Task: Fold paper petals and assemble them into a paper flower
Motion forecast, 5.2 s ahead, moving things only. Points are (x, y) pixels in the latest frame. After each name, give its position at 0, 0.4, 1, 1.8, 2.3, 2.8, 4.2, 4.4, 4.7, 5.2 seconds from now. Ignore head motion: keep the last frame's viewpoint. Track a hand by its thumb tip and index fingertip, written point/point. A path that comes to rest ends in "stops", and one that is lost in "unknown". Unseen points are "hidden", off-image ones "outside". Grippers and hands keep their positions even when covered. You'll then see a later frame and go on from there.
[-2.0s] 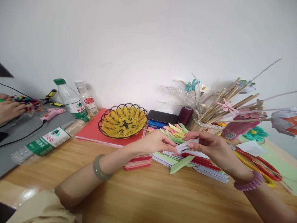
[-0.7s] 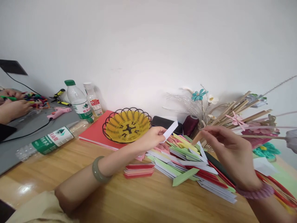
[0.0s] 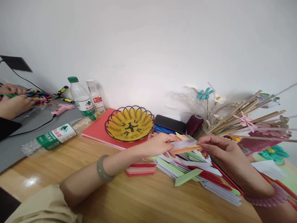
bunch of folded paper petals with a white outer layer: (184, 145) (184, 149) (187, 144) (173, 125) (172, 125) (178, 130) (172, 124) (171, 123) (170, 121) (179, 133)
orange folded paper petal: (185, 150) (185, 151) (187, 145) (173, 125) (172, 125) (179, 129) hidden hidden hidden hidden
pink folded paper petal: hidden hidden hidden hidden (187, 139) (182, 138) (173, 124) (172, 123) (171, 121) (180, 133)
red folded paper petal: hidden hidden hidden hidden hidden hidden (212, 178) (209, 178) (198, 170) (201, 149)
left hand: (173, 147)/(184, 150) (178, 153)/(188, 156) (182, 148)/(189, 151) (172, 127)/(176, 133) (171, 124)/(175, 132) (177, 131)/(180, 139) (173, 127)/(176, 132) (172, 126)/(175, 131) (171, 124)/(175, 127) (181, 137)/(182, 143)
right hand: (199, 143)/(199, 144) (199, 141)/(197, 142) (198, 140)/(197, 137) (192, 136)/(187, 136) (189, 138)/(188, 142) (185, 134)/(183, 139) (221, 172)/(219, 179) (209, 170)/(208, 177) (212, 169)/(211, 175) (199, 147)/(202, 155)

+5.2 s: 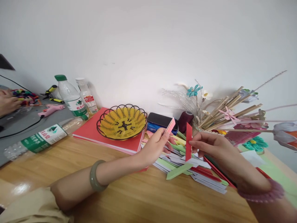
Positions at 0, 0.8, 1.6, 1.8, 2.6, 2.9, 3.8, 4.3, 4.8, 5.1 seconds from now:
bunch of folded paper petals with a white outer layer: (169, 129) (176, 135) (181, 143) (185, 145) (170, 196) (167, 195) outside (172, 180) (173, 178) (171, 162)
stack of red and pink folded petals: (142, 169) (142, 169) (142, 169) (142, 169) (142, 169) (142, 169) (142, 169) (137, 164) (139, 166) (158, 157)
red folded paper petal: (188, 142) (177, 136) hidden hidden hidden hidden hidden hidden hidden hidden
green folded paper petal: (179, 171) (179, 171) (179, 171) (179, 171) (179, 171) (179, 171) (179, 171) (179, 171) (179, 171) (185, 198)
left hand: (171, 132)/(172, 138) (178, 141)/(180, 141) (184, 150)/(185, 149) (179, 146)/(183, 149) (162, 193)/(162, 193) (162, 194)/(162, 193) outside (134, 168)/(138, 161) (135, 169)/(139, 169) (158, 153)/(162, 156)
right hand: (187, 141)/(190, 148) (176, 141)/(174, 147) (187, 135)/(185, 135) (189, 143)/(186, 142) (180, 199)/(176, 203) (177, 204)/(170, 202) outside (181, 199)/(173, 189) (175, 189)/(170, 187) (170, 166)/(166, 169)

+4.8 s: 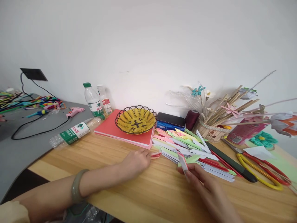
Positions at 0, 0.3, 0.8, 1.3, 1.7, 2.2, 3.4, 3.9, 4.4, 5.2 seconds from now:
bunch of folded paper petals with a white outer layer: (183, 164) (181, 149) (182, 135) (183, 135) (185, 133) (185, 134) (180, 131) (180, 132) (177, 134) (178, 137)
stack of red and pink folded petals: (153, 155) (170, 146) hidden hidden hidden hidden hidden hidden hidden hidden
green folded paper petal: (191, 160) (197, 181) (198, 164) stops
left hand: (150, 158)/(153, 160) (170, 142)/(173, 146) (180, 135)/(182, 136) (187, 142)/(183, 140) (181, 138)/(181, 139) (185, 140)/(186, 136) (184, 133)/(184, 129) (184, 135)/(181, 124) (192, 132)/(188, 143) (187, 144)/(181, 140)
right hand: (186, 170)/(182, 171) (181, 151)/(178, 156) (180, 139)/(184, 137) (177, 145)/(180, 141) (184, 132)/(184, 132) (189, 131)/(186, 136) (191, 127)/(189, 132) (186, 140)/(184, 150) (176, 142)/(178, 155) (187, 134)/(183, 122)

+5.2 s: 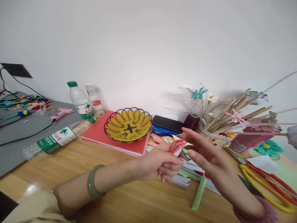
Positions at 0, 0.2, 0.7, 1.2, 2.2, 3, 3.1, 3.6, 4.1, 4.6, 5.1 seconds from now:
bunch of folded paper petals with a white outer layer: (174, 153) (179, 156) (174, 179) (165, 191) (161, 191) stops
left hand: (185, 164)/(178, 157) (184, 171)/(178, 164) (178, 189)/(176, 181) (160, 194)/(163, 185) (155, 192)/(160, 187) (155, 194)/(160, 184) (156, 195)/(160, 183) (157, 187)/(156, 191) (154, 195)/(162, 179) (153, 194)/(161, 181) (153, 193)/(162, 182)
right hand: (186, 151)/(180, 133) (185, 155)/(178, 149) (183, 185)/(171, 169) (178, 204)/(165, 189) (179, 208)/(162, 186) (178, 208)/(164, 191) (178, 209)/(165, 192) (177, 205)/(162, 188) (170, 196)/(160, 180) (172, 195)/(161, 181) (178, 196)/(163, 178)

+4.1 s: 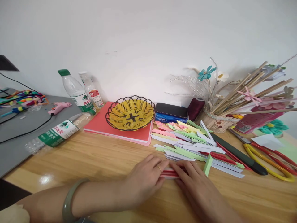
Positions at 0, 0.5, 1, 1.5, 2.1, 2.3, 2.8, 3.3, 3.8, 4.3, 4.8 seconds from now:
left hand: (163, 177)/(170, 162) (162, 176)/(169, 164) (163, 176)/(170, 165) (157, 166)/(168, 170) (158, 162)/(167, 161) (158, 162)/(166, 161) (159, 172)/(168, 174) (157, 170)/(166, 173) (165, 183)/(164, 180) (162, 177)/(163, 177) (162, 177)/(164, 179)
right hand: (179, 177)/(168, 164) (181, 176)/(169, 164) (187, 177)/(170, 162) (186, 187)/(170, 177) (180, 179)/(172, 181) (180, 180)/(173, 183) (184, 187)/(173, 182) (187, 192)/(171, 183) (179, 186)/(171, 181) (180, 177)/(167, 163) (182, 178)/(166, 164)

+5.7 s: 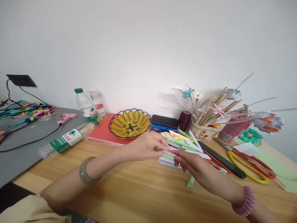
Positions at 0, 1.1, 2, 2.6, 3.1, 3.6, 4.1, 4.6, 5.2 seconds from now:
bunch of folded paper petals with a white outer layer: (171, 152) (184, 129) (183, 125) (184, 126) (182, 122) (182, 121) (177, 126) (183, 127) (180, 126)
left hand: (166, 151)/(172, 152) (193, 126)/(193, 130) (184, 119)/(185, 123) (184, 120)/(187, 120) (183, 117)/(185, 117) (187, 122)/(191, 119) (183, 124)/(187, 125) (192, 121)/(196, 125) (189, 128)/(186, 115)
right hand: (177, 157)/(175, 166) (187, 133)/(181, 131) (188, 132)/(179, 138) (184, 144)/(192, 138) (185, 135)/(186, 126) (187, 138)/(183, 139) (183, 138)/(178, 134) (188, 130)/(184, 139) (197, 135)/(188, 135)

